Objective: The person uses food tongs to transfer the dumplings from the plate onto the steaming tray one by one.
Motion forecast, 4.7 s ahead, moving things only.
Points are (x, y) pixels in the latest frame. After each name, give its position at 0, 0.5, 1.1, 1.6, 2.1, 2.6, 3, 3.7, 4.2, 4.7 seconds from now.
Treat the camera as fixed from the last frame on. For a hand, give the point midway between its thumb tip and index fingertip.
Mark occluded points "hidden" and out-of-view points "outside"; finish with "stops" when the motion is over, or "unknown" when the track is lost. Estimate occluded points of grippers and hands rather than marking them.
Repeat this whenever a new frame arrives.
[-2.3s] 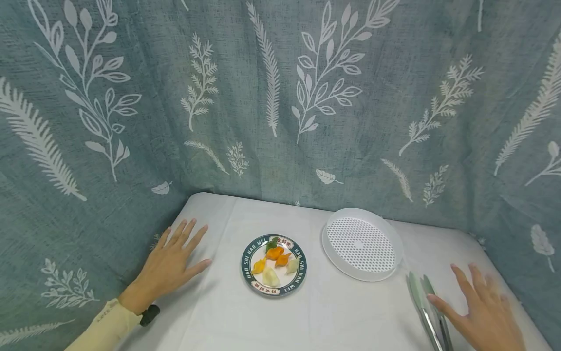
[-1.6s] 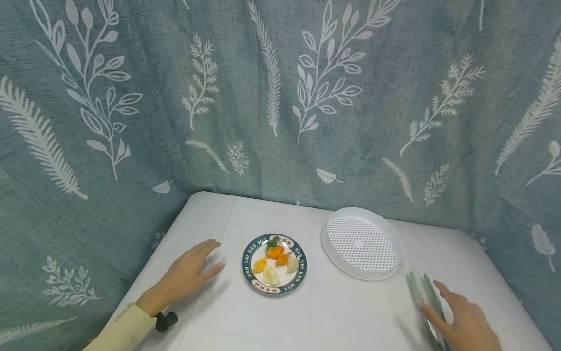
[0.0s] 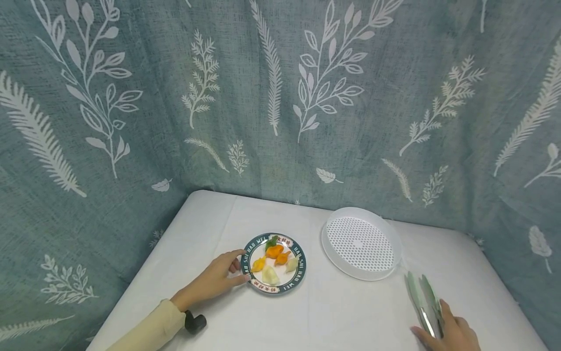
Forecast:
metal tongs with green tips: (431, 317) (432, 316) (434, 308) (422, 294) (407, 288) (389, 288) (376, 288) (356, 285) (345, 290) (334, 288)
right hand: (428, 312) (433, 319) (435, 308) (423, 296) (409, 292) (391, 290) (379, 289) (362, 286) (350, 288) (340, 286)

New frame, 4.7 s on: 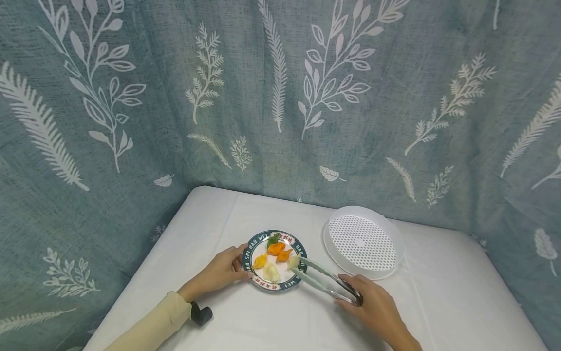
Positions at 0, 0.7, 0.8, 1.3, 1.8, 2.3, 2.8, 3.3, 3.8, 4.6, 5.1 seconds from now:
metal tongs with green tips: (336, 287) (327, 282) (327, 281) (325, 278) (324, 277) (323, 276) (330, 275) (340, 268) (356, 263) (373, 256) (384, 254)
pale white dumpling: (294, 260) (294, 260) (294, 260) (293, 257) (293, 256) (293, 255) (297, 250) (308, 242) (325, 235) (346, 230) (359, 228)
right hand: (341, 285) (333, 281) (332, 281) (330, 278) (329, 276) (328, 278) (334, 274) (346, 268) (361, 263) (380, 258) (390, 256)

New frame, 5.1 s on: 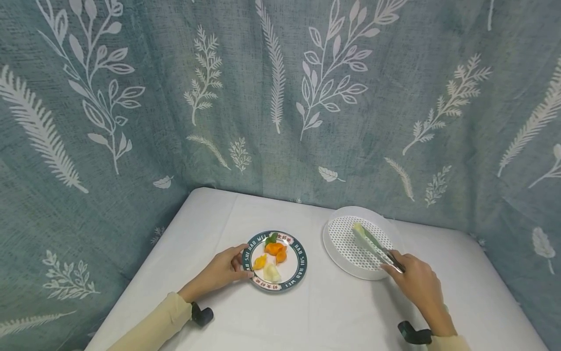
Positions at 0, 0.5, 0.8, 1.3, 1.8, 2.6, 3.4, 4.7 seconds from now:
metal tongs with green tips: (383, 253) (390, 251) (390, 251) (392, 250) (392, 248) (362, 253) (328, 269) (308, 288)
right hand: (389, 256) (395, 254) (397, 253) (398, 253) (397, 251) (369, 254) (335, 270) (315, 288)

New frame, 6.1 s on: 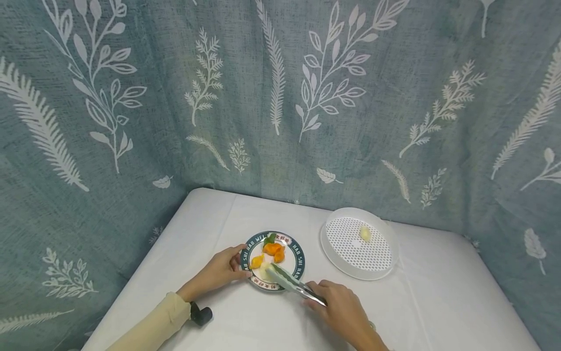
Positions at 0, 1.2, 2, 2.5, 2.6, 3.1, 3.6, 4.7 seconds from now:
metal tongs with green tips: (302, 290) (335, 270) (363, 257) (374, 252) (375, 251) (376, 248) (377, 248) (366, 251)
pale white dumpling: (269, 270) (298, 244) (331, 227) (345, 226) (345, 226) (350, 228) stops
right hand: (311, 290) (341, 273) (369, 256) (380, 253) (381, 253) (383, 251) (385, 253) (373, 254)

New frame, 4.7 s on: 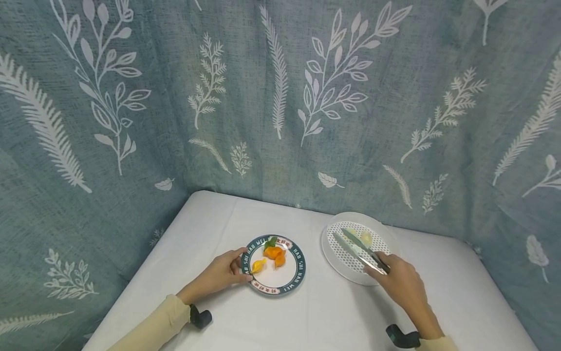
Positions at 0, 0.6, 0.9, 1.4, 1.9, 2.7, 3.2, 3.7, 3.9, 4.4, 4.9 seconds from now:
metal tongs with green tips: (367, 256) (339, 270) (323, 277) (310, 284) (315, 279) (311, 280) (316, 278) (329, 272) (338, 269) (357, 265) (371, 264)
orange dumpling: (280, 259) (280, 259) (280, 259) (280, 259) (280, 259) (282, 254) (287, 250) (300, 242) (308, 240) (327, 233) (343, 233)
right hand: (374, 259) (344, 270) (329, 278) (316, 284) (321, 282) (315, 279) (321, 276) (336, 270) (343, 268) (361, 265) (375, 265)

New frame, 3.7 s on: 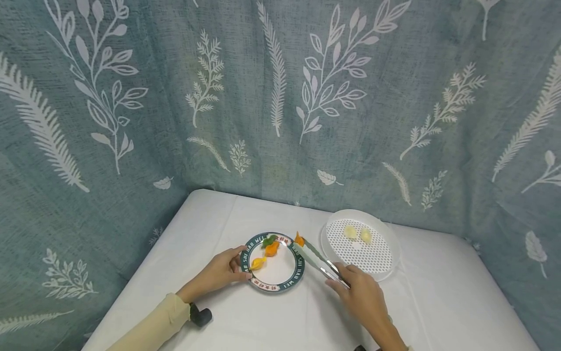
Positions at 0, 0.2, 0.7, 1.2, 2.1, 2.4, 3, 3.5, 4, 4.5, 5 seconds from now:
metal tongs with green tips: (329, 269) (337, 267) (357, 263) (370, 261) (371, 259) (369, 255) (368, 255) (374, 254) (369, 253) (353, 259) (338, 263)
orange dumpling: (299, 240) (307, 237) (326, 231) (342, 230) (345, 232) (343, 233) (343, 234) (343, 239) stops
right hand: (335, 268) (342, 266) (360, 262) (374, 262) (375, 259) (373, 258) (373, 259) (379, 257) (374, 253) (357, 257) (343, 261)

